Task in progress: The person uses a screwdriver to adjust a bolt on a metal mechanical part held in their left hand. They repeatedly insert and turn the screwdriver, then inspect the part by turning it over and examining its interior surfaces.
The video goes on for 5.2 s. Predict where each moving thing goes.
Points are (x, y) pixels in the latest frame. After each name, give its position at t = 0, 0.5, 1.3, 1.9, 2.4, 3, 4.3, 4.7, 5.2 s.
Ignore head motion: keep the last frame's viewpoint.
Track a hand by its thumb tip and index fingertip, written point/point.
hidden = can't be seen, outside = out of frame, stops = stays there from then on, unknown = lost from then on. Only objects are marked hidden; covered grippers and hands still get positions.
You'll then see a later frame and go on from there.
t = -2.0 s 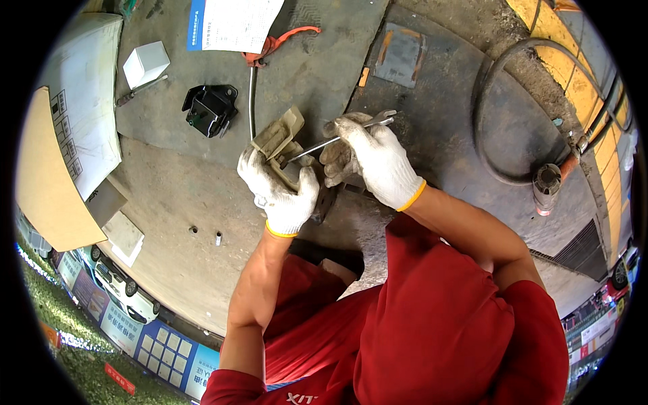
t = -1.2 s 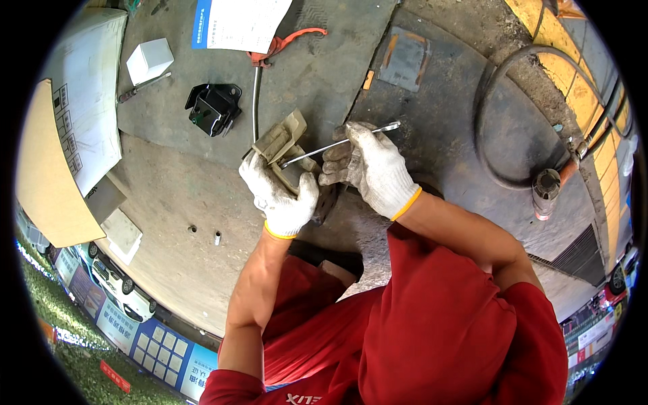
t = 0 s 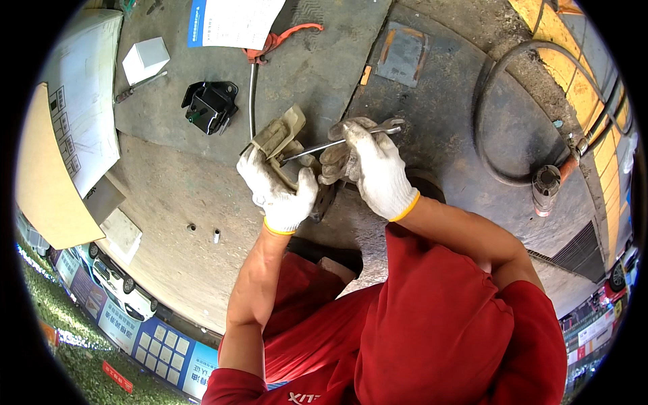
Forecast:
silver combination wrench: (342, 141) (322, 176) (318, 163) (339, 133) (340, 137) (341, 129) (338, 130) (339, 136) (350, 132)
dusty metal and rubber engine mount: (293, 158) (293, 157) (292, 152) (293, 158) (292, 159) (297, 155) (293, 159) (293, 159) (304, 151)
left hand: (305, 168)/(266, 136) (312, 161)/(271, 136) (305, 157)/(268, 137) (302, 166)/(268, 136) (301, 168)/(265, 138) (307, 157)/(267, 129) (300, 167)/(264, 138) (303, 166)/(264, 137) (310, 157)/(282, 126)
right hand: (350, 127)/(335, 133) (301, 172)/(298, 165) (304, 167)/(297, 153) (342, 121)/(329, 128) (351, 121)/(337, 126) (342, 116)/(326, 127) (348, 114)/(333, 120) (341, 122)/(329, 131) (347, 120)/(337, 124)

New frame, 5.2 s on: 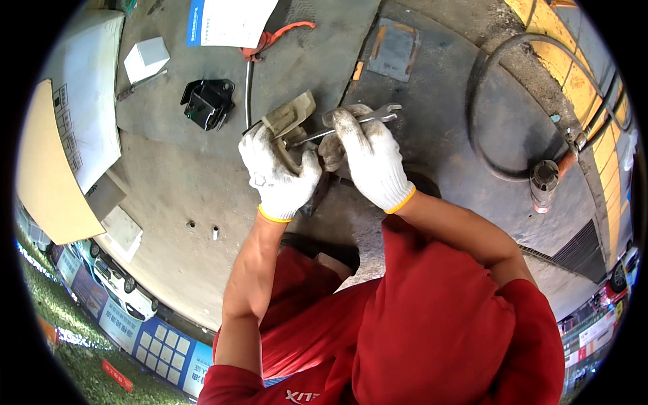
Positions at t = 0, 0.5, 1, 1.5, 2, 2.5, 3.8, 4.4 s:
silver combination wrench: (342, 127) (337, 129) (337, 126) (327, 147) (340, 131) (336, 128) (336, 129) (300, 189)
left hand: (304, 152)/(276, 121) (300, 157)/(266, 129) (299, 160)/(263, 130) (314, 148)/(268, 122) (304, 150)/(274, 120) (291, 160)/(260, 129) (298, 160)/(263, 129) (315, 178)/(265, 131)
right hand: (339, 114)/(331, 119) (348, 113)/(331, 119) (347, 111)/(332, 119) (305, 157)/(306, 150) (326, 126)/(321, 128) (349, 112)/(334, 118) (349, 114)/(330, 119) (294, 198)/(284, 189)

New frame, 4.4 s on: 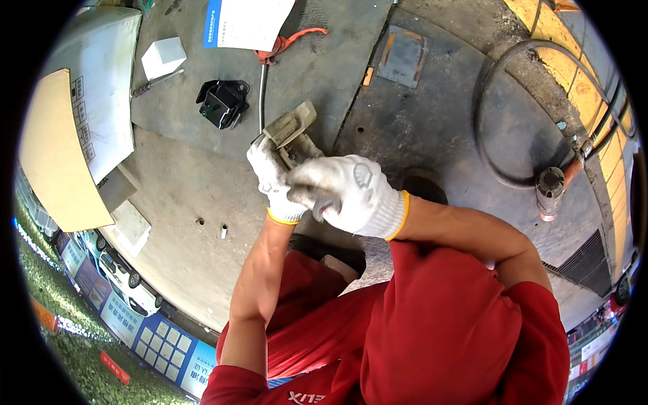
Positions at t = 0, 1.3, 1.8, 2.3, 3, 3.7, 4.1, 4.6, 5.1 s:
silver combination wrench: (309, 187) (348, 136) (307, 199) (347, 135) (342, 150) (308, 201) (348, 134) (349, 139) (306, 207)
left hand: (324, 179)/(278, 131) (306, 163)/(273, 132) (321, 169)/(274, 129) (308, 160)/(274, 130) (312, 161)/(275, 132) (315, 168)/(276, 133) (308, 162)/(275, 131) (308, 162)/(276, 131) (316, 164)/(278, 132)
right hand: (302, 196)/(294, 187) (356, 121)/(337, 127) (295, 193)/(291, 184) (364, 120)/(343, 123) (329, 150)/(319, 150) (302, 196)/(294, 187) (359, 120)/(341, 127) (368, 124)/(349, 129) (307, 209)/(296, 196)

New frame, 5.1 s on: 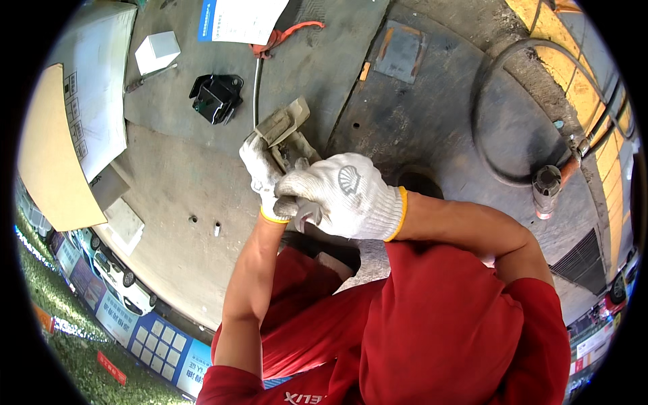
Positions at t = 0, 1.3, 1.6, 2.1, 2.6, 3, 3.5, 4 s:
silver combination wrench: (302, 200) (314, 182) (343, 128) (345, 134) (345, 129) (346, 129) (341, 144) (306, 201)
right hand: (302, 202)/(292, 189) (301, 189)/(294, 171) (347, 119)/(333, 120) (337, 139)/(326, 136) (352, 118)/(334, 120) (362, 121)/(347, 119) (331, 142)/(321, 142) (296, 200)/(294, 183)

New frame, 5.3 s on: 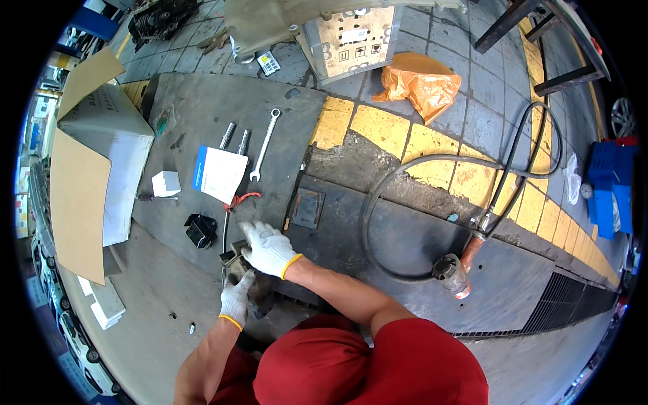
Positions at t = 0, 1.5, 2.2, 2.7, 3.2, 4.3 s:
dusty metal and rubber engine mount: (246, 275) (259, 234) (259, 248) (259, 245) (260, 243) (249, 222)
left hand: (250, 273)/(242, 267) (247, 236)/(265, 233) (256, 248)/(265, 249) (260, 251)/(262, 253) (262, 251)/(259, 256) (253, 223)/(265, 217)
right hand: (245, 249)/(244, 222) (250, 262)/(268, 196) (251, 277)/(255, 213) (252, 272)/(257, 212) (254, 271)/(253, 213) (240, 254)/(252, 206)

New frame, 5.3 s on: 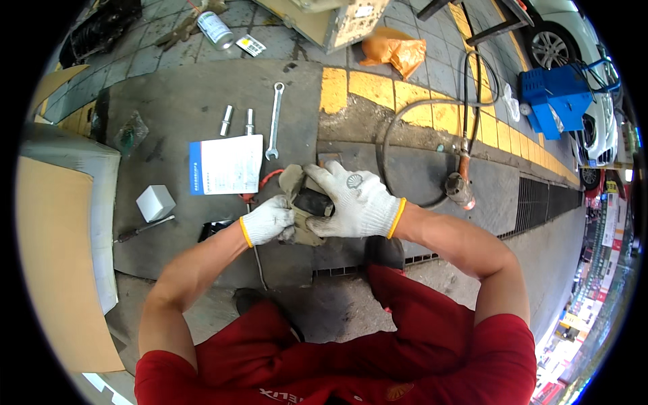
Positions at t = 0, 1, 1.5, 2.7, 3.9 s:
left hand: (300, 213)/(306, 206) (306, 224)/(299, 232) (306, 218)/(305, 223) (302, 200)/(306, 205) (302, 212)/(316, 209)
right hand: (314, 225)/(313, 167) (320, 228)/(310, 171) (315, 224)/(309, 170) (305, 206)/(311, 160) (315, 213)/(290, 163)

